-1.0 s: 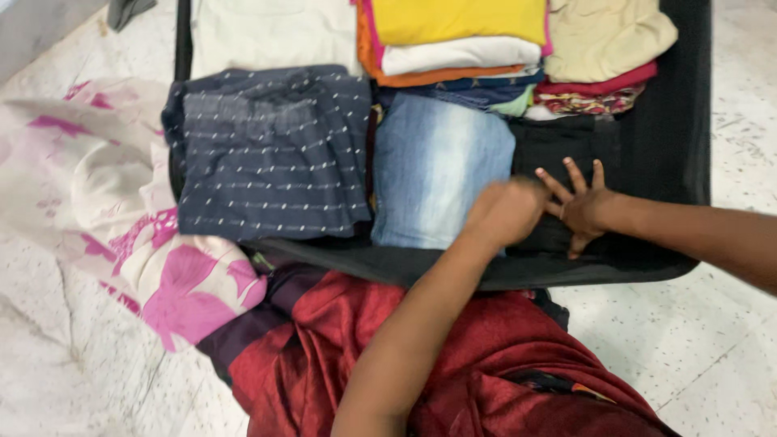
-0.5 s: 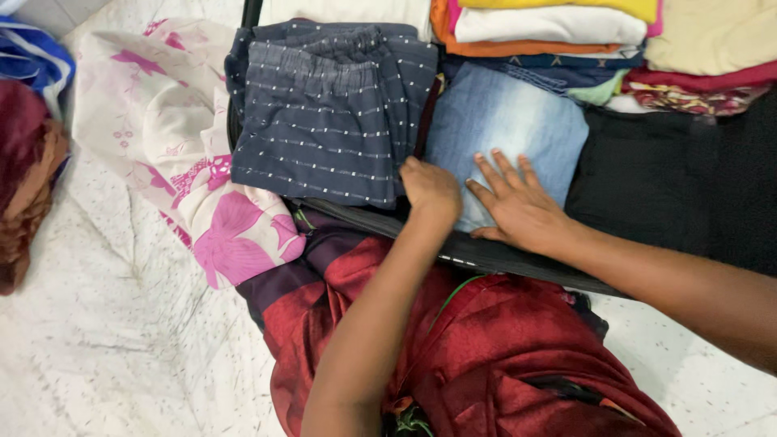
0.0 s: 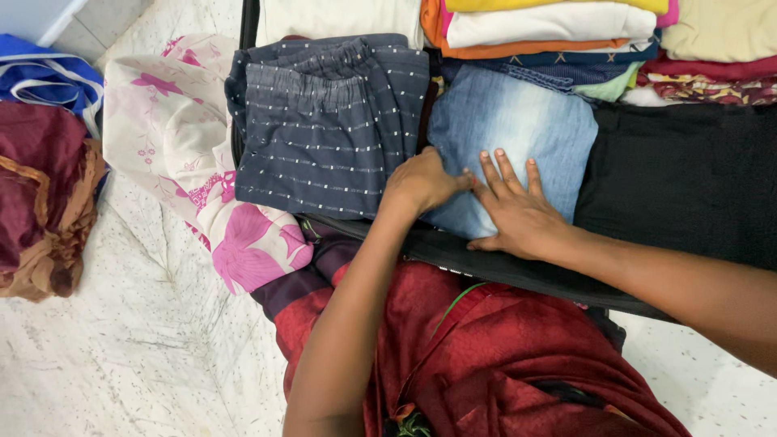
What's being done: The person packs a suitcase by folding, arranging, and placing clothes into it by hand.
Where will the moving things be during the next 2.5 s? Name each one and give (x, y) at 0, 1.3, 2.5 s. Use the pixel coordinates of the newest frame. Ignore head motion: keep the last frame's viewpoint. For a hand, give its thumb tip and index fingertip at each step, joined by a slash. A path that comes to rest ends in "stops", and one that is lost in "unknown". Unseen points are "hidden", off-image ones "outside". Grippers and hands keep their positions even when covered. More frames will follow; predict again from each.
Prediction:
folded faded blue jeans: (512, 148) (768, 71) (672, 165)
left hand: (472, 183)/(434, 168) (421, 150)/(432, 138) (583, 239)/(589, 211)
right hand: (475, 250)/(470, 174) (763, 104)/(746, 51) (722, 107)/(749, 40)

